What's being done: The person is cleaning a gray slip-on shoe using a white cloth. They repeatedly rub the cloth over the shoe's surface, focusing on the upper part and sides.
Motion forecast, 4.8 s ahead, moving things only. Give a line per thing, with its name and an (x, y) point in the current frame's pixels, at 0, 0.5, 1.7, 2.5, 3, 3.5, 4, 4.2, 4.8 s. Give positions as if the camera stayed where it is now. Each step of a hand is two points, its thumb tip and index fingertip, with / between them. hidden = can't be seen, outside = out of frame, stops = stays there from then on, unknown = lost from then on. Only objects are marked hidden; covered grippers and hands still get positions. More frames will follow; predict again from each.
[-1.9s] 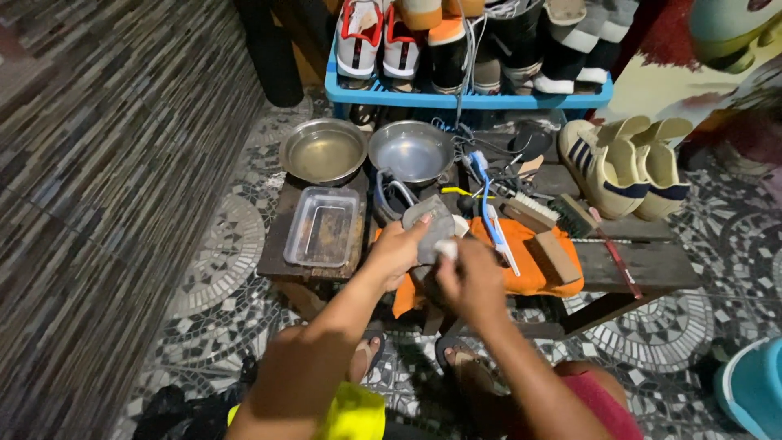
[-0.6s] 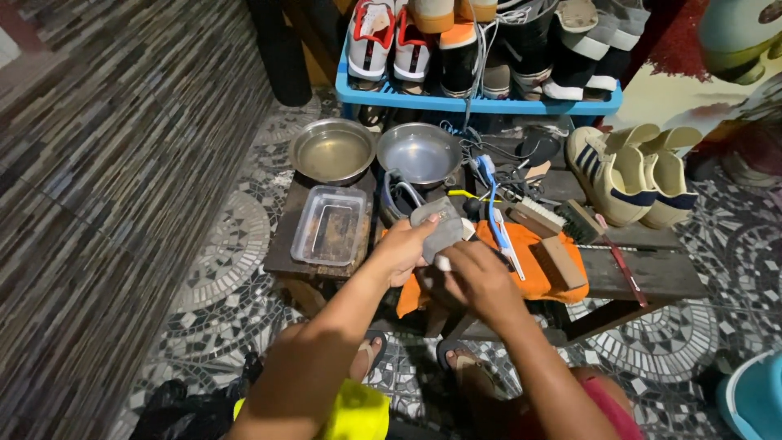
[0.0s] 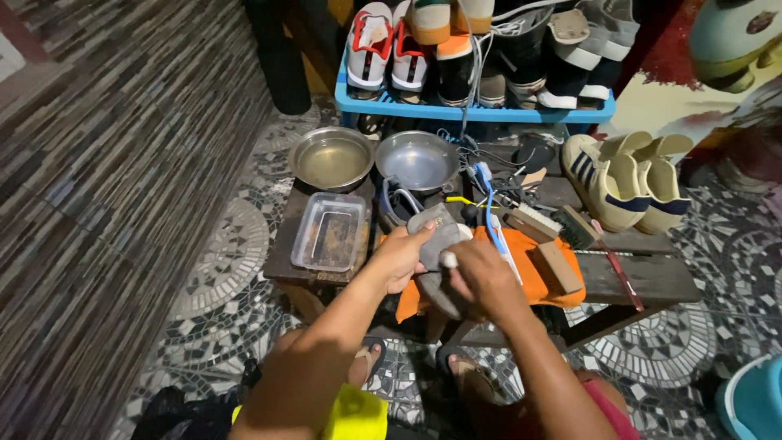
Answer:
small white cleaning pad: (448, 259) (430, 262) (424, 259) (441, 257) (474, 249) (462, 255) (465, 259) (447, 273) (468, 265)
right hand: (447, 267)/(447, 248) (427, 272)/(427, 251) (419, 267)/(424, 250) (438, 262)/(441, 251) (464, 253)/(477, 253) (467, 263)/(464, 241) (459, 269)/(470, 246) (444, 282)/(452, 260) (464, 274)/(473, 255)

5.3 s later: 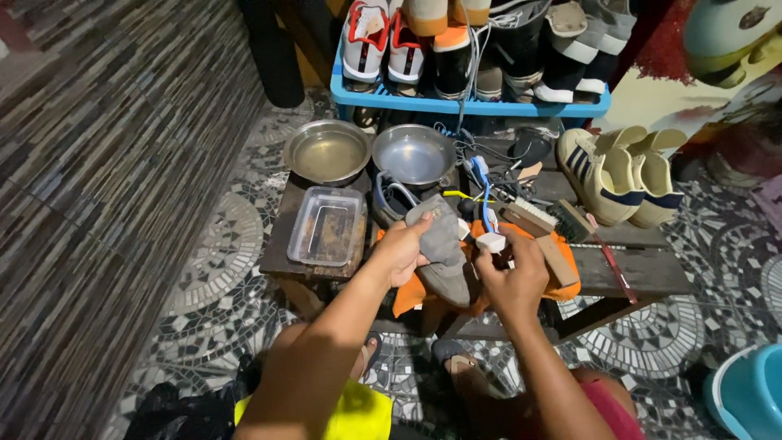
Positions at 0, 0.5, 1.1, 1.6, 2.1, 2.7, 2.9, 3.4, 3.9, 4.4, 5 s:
small white cleaning pad: (491, 242) (469, 242) (485, 233) (462, 239) (451, 246) (465, 239) (453, 247) (475, 239) (473, 239) (461, 254) (457, 255)
right hand: (488, 251)/(502, 230) (465, 252)/(478, 231) (479, 238)/(486, 230) (459, 245)/(466, 243) (449, 253)/(456, 247) (461, 250)/(469, 247) (449, 256)/(456, 251) (469, 246)/(478, 237) (468, 245)/(476, 239) (459, 257)/(464, 246) (450, 257)/(456, 246)

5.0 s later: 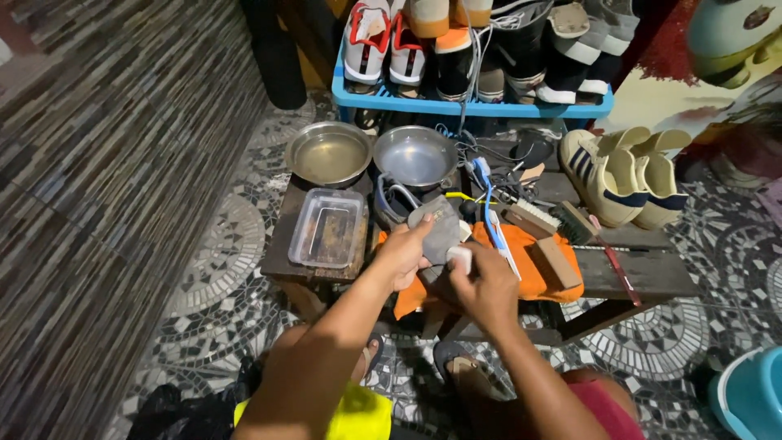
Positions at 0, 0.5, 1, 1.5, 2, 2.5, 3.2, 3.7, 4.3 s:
small white cleaning pad: (459, 258) (477, 248) (468, 242) (446, 250) (458, 233) (468, 222) (436, 250) (462, 237) (505, 228)
right hand: (452, 260)/(458, 249) (474, 256)/(479, 235) (455, 255)/(468, 235) (438, 258)/(450, 241) (449, 241)/(459, 229) (458, 230)/(471, 216) (424, 259)/(432, 241) (455, 245)/(468, 230) (507, 230)/(502, 222)

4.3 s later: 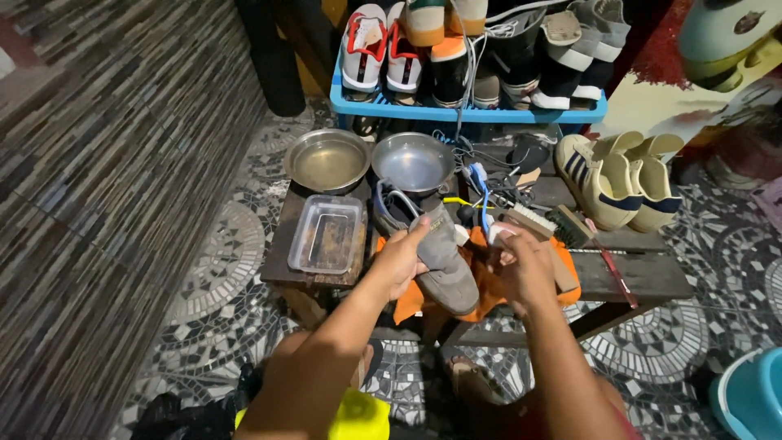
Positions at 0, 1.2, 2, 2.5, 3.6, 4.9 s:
small white cleaning pad: (501, 232) (463, 248) (465, 235) (452, 234) (460, 258) (458, 258)
right hand: (503, 234)/(498, 227) (460, 255)/(464, 244) (461, 245)/(469, 235) (451, 241)/(454, 235) (460, 269)/(465, 256) (457, 265)/(462, 254)

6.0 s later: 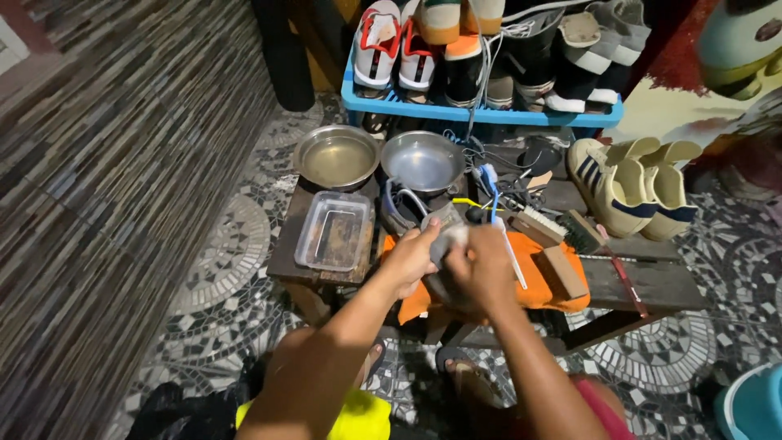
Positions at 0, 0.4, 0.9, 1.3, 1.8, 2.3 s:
gray suede shoe: (439, 242) (439, 238) (456, 253) (445, 245) (442, 247) (435, 241)
small white cleaning pad: (455, 236) (443, 249) (581, 241) (602, 261) (609, 267) (609, 267)
wooden block shoe brush: (566, 273) (566, 273) (566, 273) (566, 273) (555, 258) (454, 249)
left hand: (437, 220)/(440, 242) (435, 215)/(437, 236) (465, 222)/(454, 236) (443, 221)/(448, 223) (442, 212)/(441, 216) (431, 216)/(440, 230)
right hand: (456, 244)/(460, 243) (444, 257)/(448, 251) (576, 249)/(592, 240) (593, 266)/(601, 260) (532, 277)/(557, 266) (463, 260)/(450, 241)

